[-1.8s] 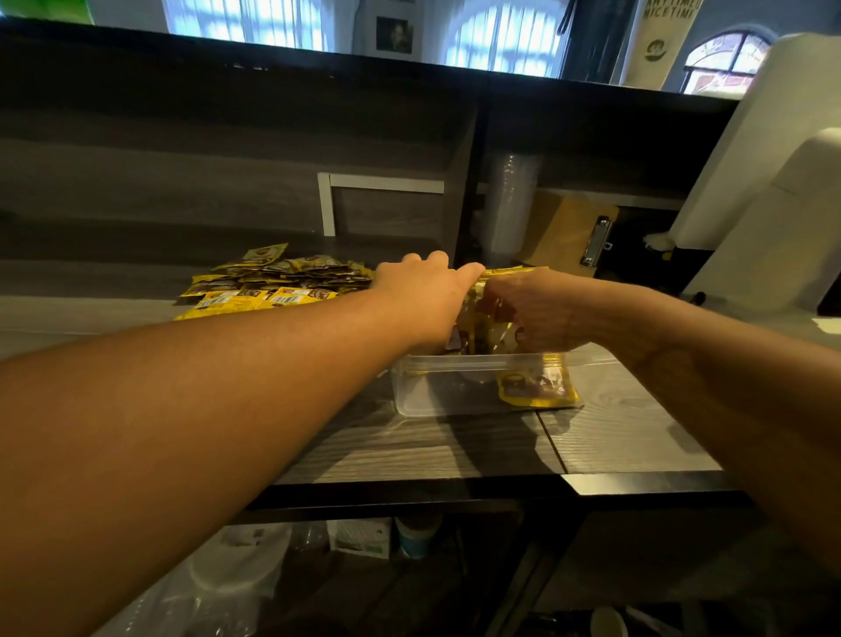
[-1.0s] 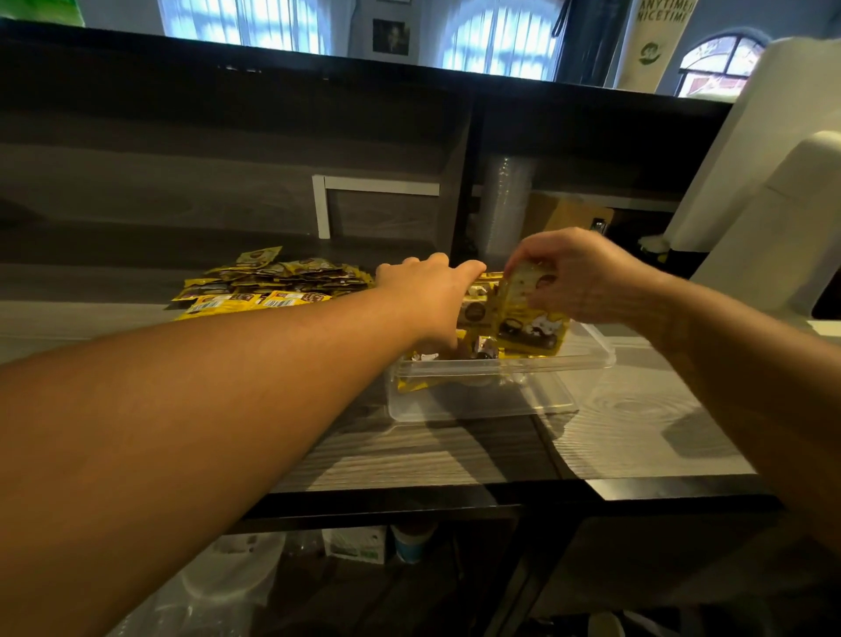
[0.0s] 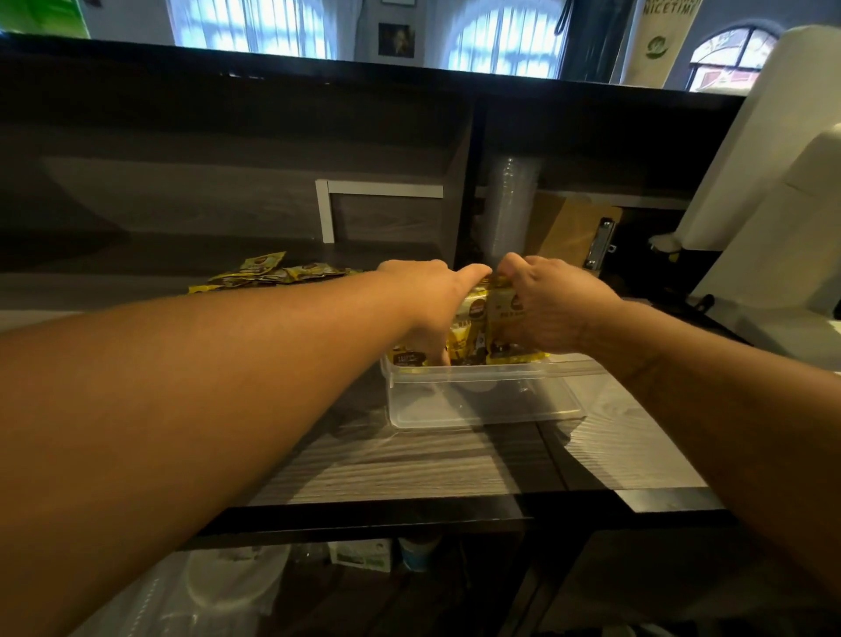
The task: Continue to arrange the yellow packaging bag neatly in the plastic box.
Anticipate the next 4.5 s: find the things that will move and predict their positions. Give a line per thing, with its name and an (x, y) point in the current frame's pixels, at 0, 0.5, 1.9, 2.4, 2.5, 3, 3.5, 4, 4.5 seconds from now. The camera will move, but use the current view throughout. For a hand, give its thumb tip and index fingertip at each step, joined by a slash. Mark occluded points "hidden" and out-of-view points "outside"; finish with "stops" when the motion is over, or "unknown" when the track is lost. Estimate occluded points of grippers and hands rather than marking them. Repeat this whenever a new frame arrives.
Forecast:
yellow sachet: hidden hidden (226, 322) (204, 289) (183, 279) (213, 280) (419, 297) (445, 324) (444, 325)
yellow sachet: hidden hidden (250, 314) (253, 290) (255, 280) (247, 249) (506, 222) (505, 312) (482, 327)
left hand: (453, 360)/(489, 258) (463, 355)/(490, 241) (226, 344)/(239, 294) (183, 299)/(198, 264) (166, 290)/(152, 254) (188, 273)/(185, 241) (422, 266)/(427, 230) (452, 316)/(454, 266) (446, 346)/(462, 266)
right hand: (495, 333)/(496, 272) (490, 342)/(487, 265) (285, 328)/(274, 301) (305, 273)/(290, 267) (313, 269)/(295, 263) (302, 240)/(297, 223) (543, 213)/(539, 195) (502, 310)/(502, 279) (461, 348)/(462, 267)

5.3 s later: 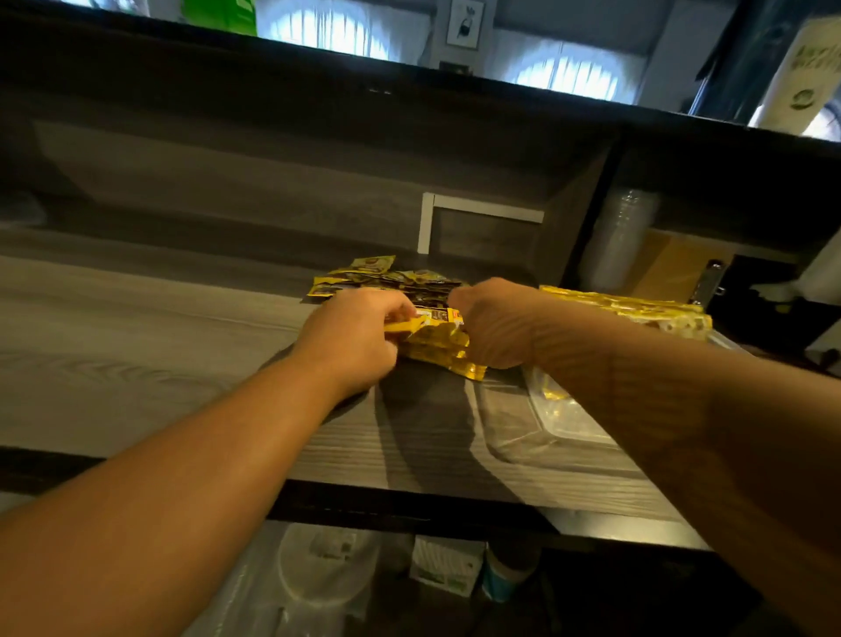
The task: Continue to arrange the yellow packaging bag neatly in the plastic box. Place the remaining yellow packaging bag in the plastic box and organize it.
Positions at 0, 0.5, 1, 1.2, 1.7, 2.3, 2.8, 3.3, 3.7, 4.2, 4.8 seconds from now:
yellow sachet: (405, 323) (360, 257) (414, 269) (490, 252) (637, 336) (623, 350) (617, 347) (623, 344) stops
yellow sachet: (444, 319) (419, 319) (526, 272) (622, 263) (781, 301) (721, 352) (671, 350) (684, 359) stops
yellow sachet: hidden hidden hidden hidden hidden hidden hidden hidden (391, 327) (354, 298) (347, 293)
yellow sachet: hidden hidden hidden hidden hidden hidden hidden hidden (421, 324) (407, 320) (463, 280)
left hand: (391, 340)/(419, 307) (342, 252)/(349, 236) (396, 254)/(407, 246) (477, 260)/(483, 231) (631, 327)/(652, 300) (616, 380)/(647, 288) (610, 371)/(628, 298) (544, 285)/(533, 240) (395, 340)/(409, 309) (345, 313)/(363, 275) (362, 311)/(338, 250)
right hand: (474, 351)/(455, 322) (457, 351)/(440, 323) (549, 261)/(527, 233) (646, 250)/(632, 221) (776, 301)/(795, 254) (709, 341)/(694, 318) (656, 364)/(649, 288) (609, 313)/(588, 234) (446, 343)/(428, 307) (423, 365)/(408, 325) (488, 278)/(481, 267)

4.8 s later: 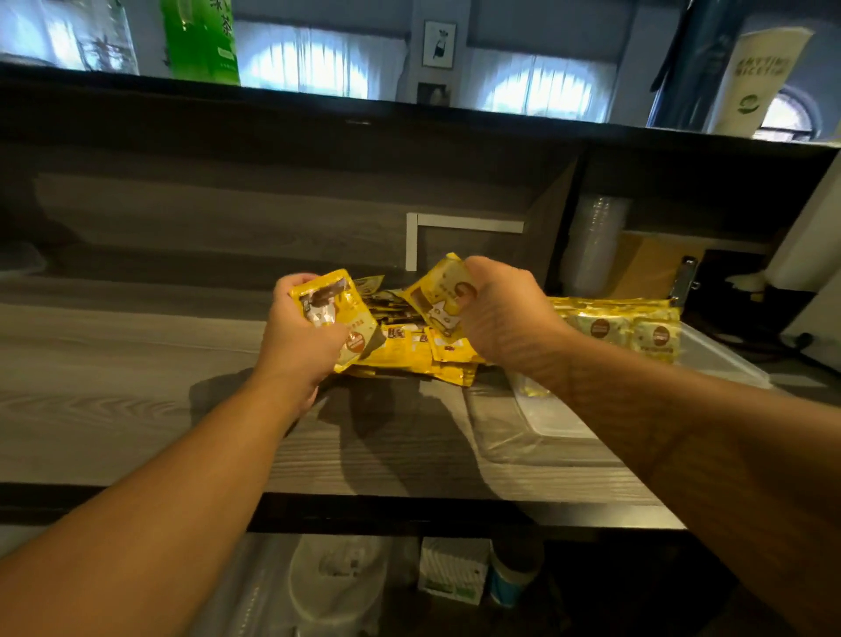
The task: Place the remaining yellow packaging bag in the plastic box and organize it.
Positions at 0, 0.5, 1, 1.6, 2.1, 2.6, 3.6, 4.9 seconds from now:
yellow sachet: (335, 317) (516, 258) (574, 334) (573, 346) (562, 345) hidden hidden hidden
yellow sachet: (442, 297) (654, 265) (769, 283) (656, 336) (601, 343) (561, 353) (561, 353) hidden
yellow sachet: hidden hidden hidden hidden hidden hidden (371, 323) (603, 270)
yellow sachet: hidden hidden hidden hidden hidden hidden (411, 348) (751, 279)
left hand: (351, 332)/(324, 278) (501, 285)/(503, 216) (587, 317)/(611, 288) (574, 371)/(589, 277) (565, 366)/(581, 292) (511, 283)/(503, 248) (355, 313)/(368, 308) (592, 266)/(595, 250)
right hand: (464, 293)/(458, 284) (671, 261)/(656, 235) (781, 281)/(776, 252) (658, 343)/(646, 308) (602, 359)/(603, 291) (572, 329)/(567, 270) (438, 375)/(414, 322) (749, 270)/(748, 230)

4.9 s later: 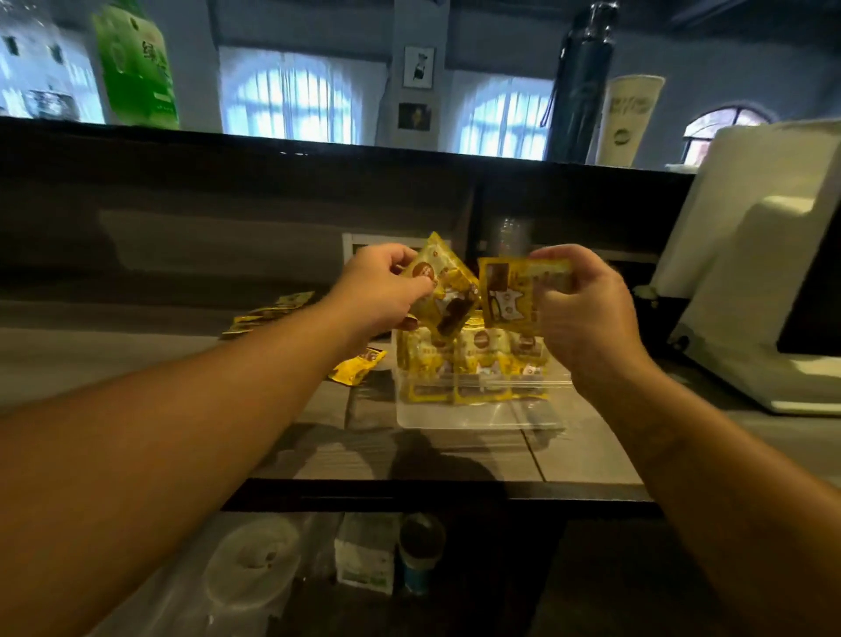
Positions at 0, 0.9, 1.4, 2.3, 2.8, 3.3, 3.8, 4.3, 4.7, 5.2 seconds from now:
yellow sachet: (440, 285) (500, 342) (458, 376) (450, 362) hidden hidden hidden hidden hidden hidden
yellow sachet: (522, 292) (544, 329) (496, 339) (478, 349) (473, 349) (468, 350) stops
yellow sachet: hidden hidden hidden hidden hidden hidden (266, 354) (277, 356) (255, 325) (359, 285)
yellow sachet: hidden hidden hidden hidden hidden hidden (282, 354) (288, 314) (283, 305) (448, 278)
left hand: (430, 282)/(433, 268) (502, 335)/(514, 313) (490, 354)/(504, 272) (470, 371)/(490, 286) (465, 363)/(477, 289) (331, 338)/(334, 296) (273, 378)/(289, 344) (286, 379)/(290, 350) (275, 322)/(286, 319) (342, 246)/(356, 257)
right hand: (540, 283)/(531, 252) (548, 315)/(535, 289) (491, 341)/(489, 296) (488, 374)/(484, 305) (463, 374)/(464, 300) (352, 320)/(351, 270) (295, 377)/(291, 347) (318, 303)/(309, 301) (317, 295)/(310, 280) (474, 262)/(467, 245)

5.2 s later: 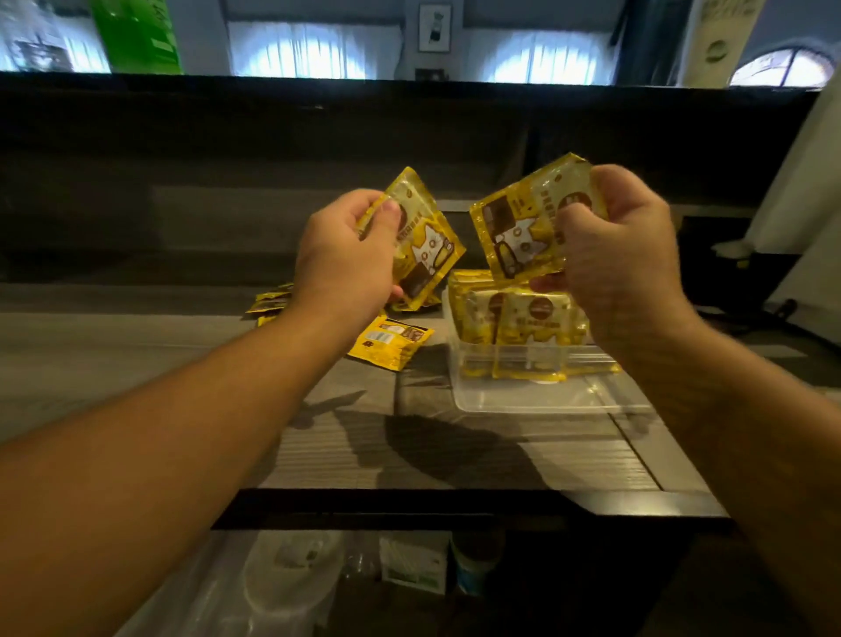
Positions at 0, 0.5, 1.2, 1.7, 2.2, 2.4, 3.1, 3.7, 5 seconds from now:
yellow sachet: (413, 239) (528, 319) (502, 339) (504, 335) (498, 331) (498, 331) (498, 331) (498, 331) hidden
yellow sachet: (537, 221) (666, 264) (602, 322) (567, 327) (569, 334) (569, 334) (569, 334) (569, 334) hidden
yellow sachet: hidden hidden hidden hidden hidden hidden (298, 335) (300, 328) (518, 301)
yellow sachet: (390, 343) (390, 343) (390, 343) (390, 343) (390, 343) (390, 343) (338, 328) (338, 309) (622, 301)
left hand: (386, 191)/(405, 203) (539, 289)/(539, 273) (513, 357)/(531, 255) (511, 351)/(529, 269) (538, 279)/(513, 195) (437, 271)/(421, 204) (314, 350)/(308, 332) (307, 316)/(305, 336) (542, 238)/(535, 263)
right hand: (563, 203)/(551, 182) (671, 247)/(672, 216) (571, 326)/(573, 283) (550, 351)/(530, 269) (528, 313)/(515, 241) (475, 301)/(457, 222) (330, 349)/(341, 328) (349, 268)/(351, 268) (629, 282)/(607, 255)

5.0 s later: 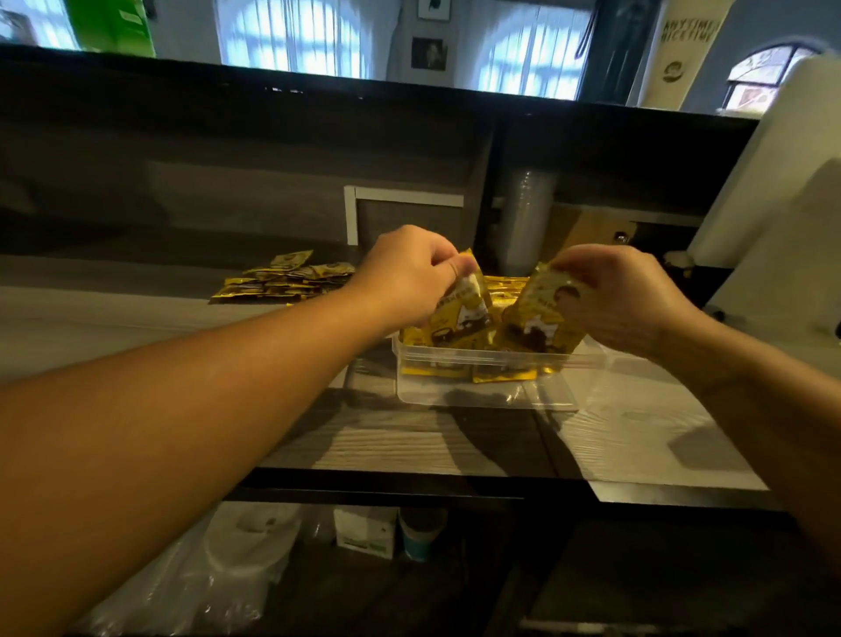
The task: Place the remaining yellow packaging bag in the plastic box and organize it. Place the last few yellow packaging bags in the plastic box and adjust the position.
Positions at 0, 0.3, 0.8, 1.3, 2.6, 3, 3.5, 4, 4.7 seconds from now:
yellow sachet: (453, 309) (477, 331) (483, 333) (480, 328) hidden hidden hidden hidden hidden
yellow sachet: (547, 313) (535, 331) (529, 338) (525, 331) (470, 332) stops
yellow sachet: hidden (318, 311) (318, 311) (318, 311) (298, 306) (282, 295) (283, 289) (266, 260) (479, 239)
yellow sachet: hidden hidden hidden hidden (247, 287) (258, 298) (224, 265) (224, 268) (375, 241)
left hand: (476, 254)/(471, 275) (485, 317)/(498, 302) (491, 325)/(509, 270) (484, 347)/(511, 254) (254, 305)/(256, 278) (252, 304)/(253, 288) (202, 245)/(218, 260) (203, 253)/(201, 245) (369, 256)/(342, 196)
right hand: (555, 295)/(539, 269) (532, 324)/(522, 296) (517, 357)/(499, 265) (507, 353)/(500, 268) (297, 312)/(302, 277) (301, 279)/(303, 242) (289, 297)/(302, 263) (276, 252)/(304, 224) (483, 249)/(507, 206)

